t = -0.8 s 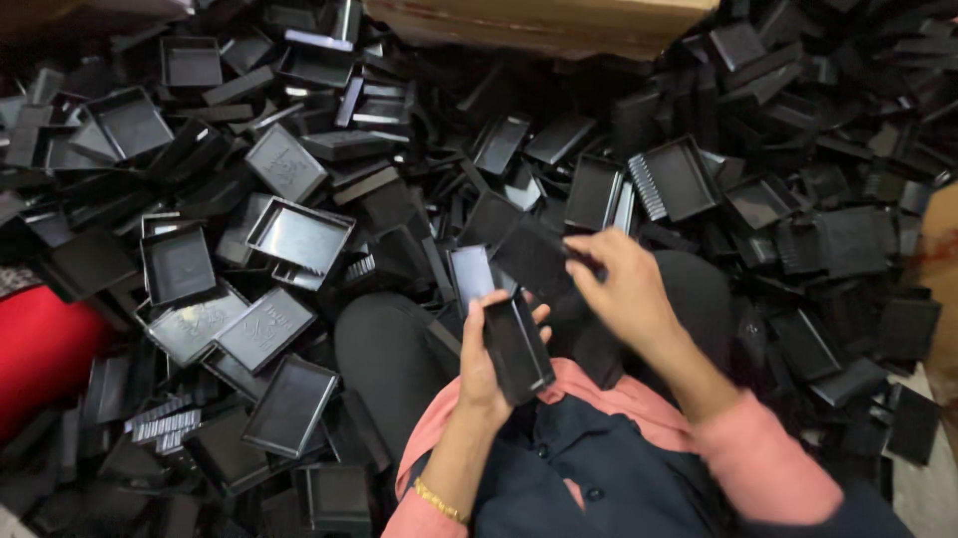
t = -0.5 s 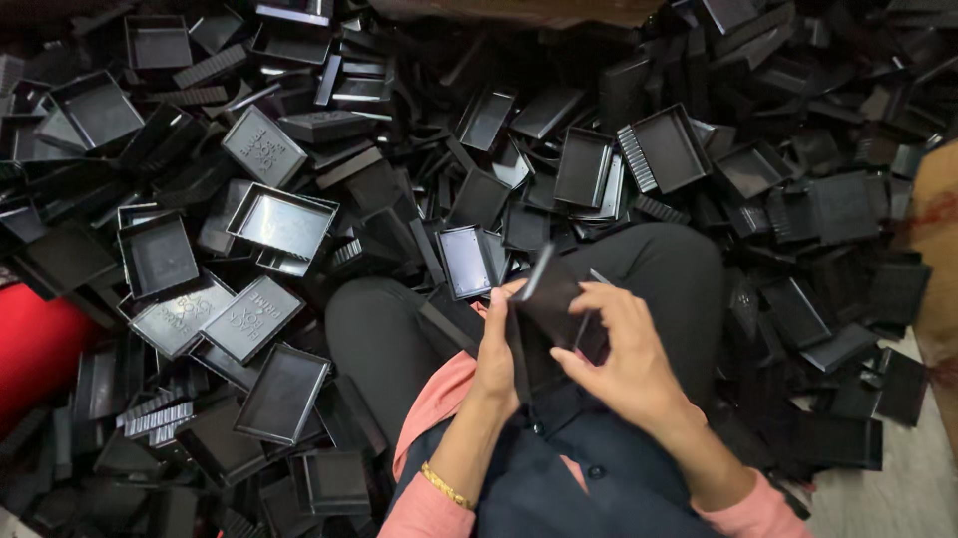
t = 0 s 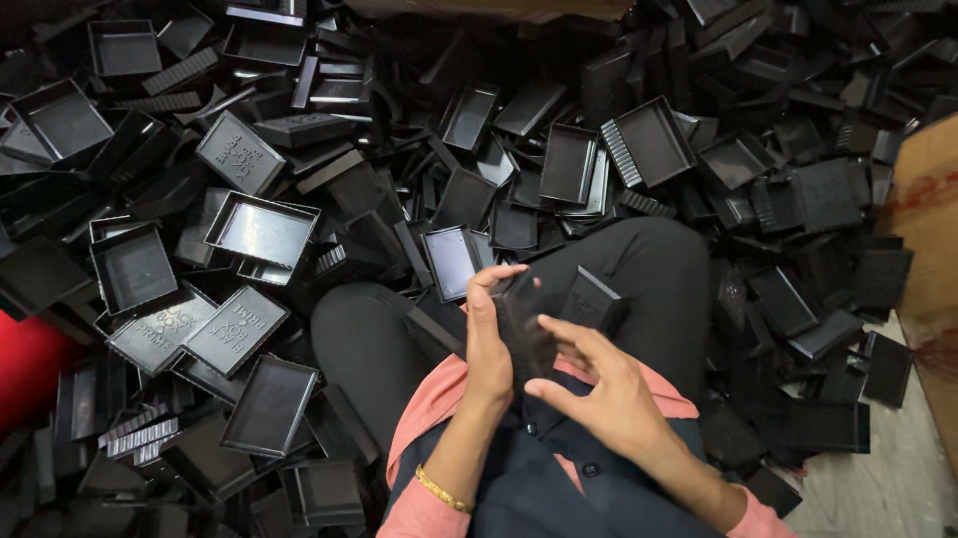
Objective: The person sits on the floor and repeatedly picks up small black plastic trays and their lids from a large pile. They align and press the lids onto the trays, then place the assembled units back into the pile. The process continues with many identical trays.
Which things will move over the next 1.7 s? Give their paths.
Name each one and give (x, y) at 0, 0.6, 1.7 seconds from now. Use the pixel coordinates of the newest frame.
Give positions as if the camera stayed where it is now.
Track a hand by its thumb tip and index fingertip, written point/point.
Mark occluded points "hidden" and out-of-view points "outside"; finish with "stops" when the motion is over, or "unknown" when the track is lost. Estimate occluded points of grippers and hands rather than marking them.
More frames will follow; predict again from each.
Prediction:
black plastic tray: (518, 335) (497, 351) hidden
black plastic lid: (528, 324) (496, 343) hidden
shiny black plastic tray: (451, 263) (451, 263) (470, 303)
ribbed black plastic lid: (591, 303) (591, 303) (517, 329)
left hand: (475, 293)/(513, 274) (445, 302)/(452, 318) (472, 301)/(452, 254)
right hand: (537, 390)/(549, 322) (522, 354)/(536, 327) (519, 370)/(534, 290)

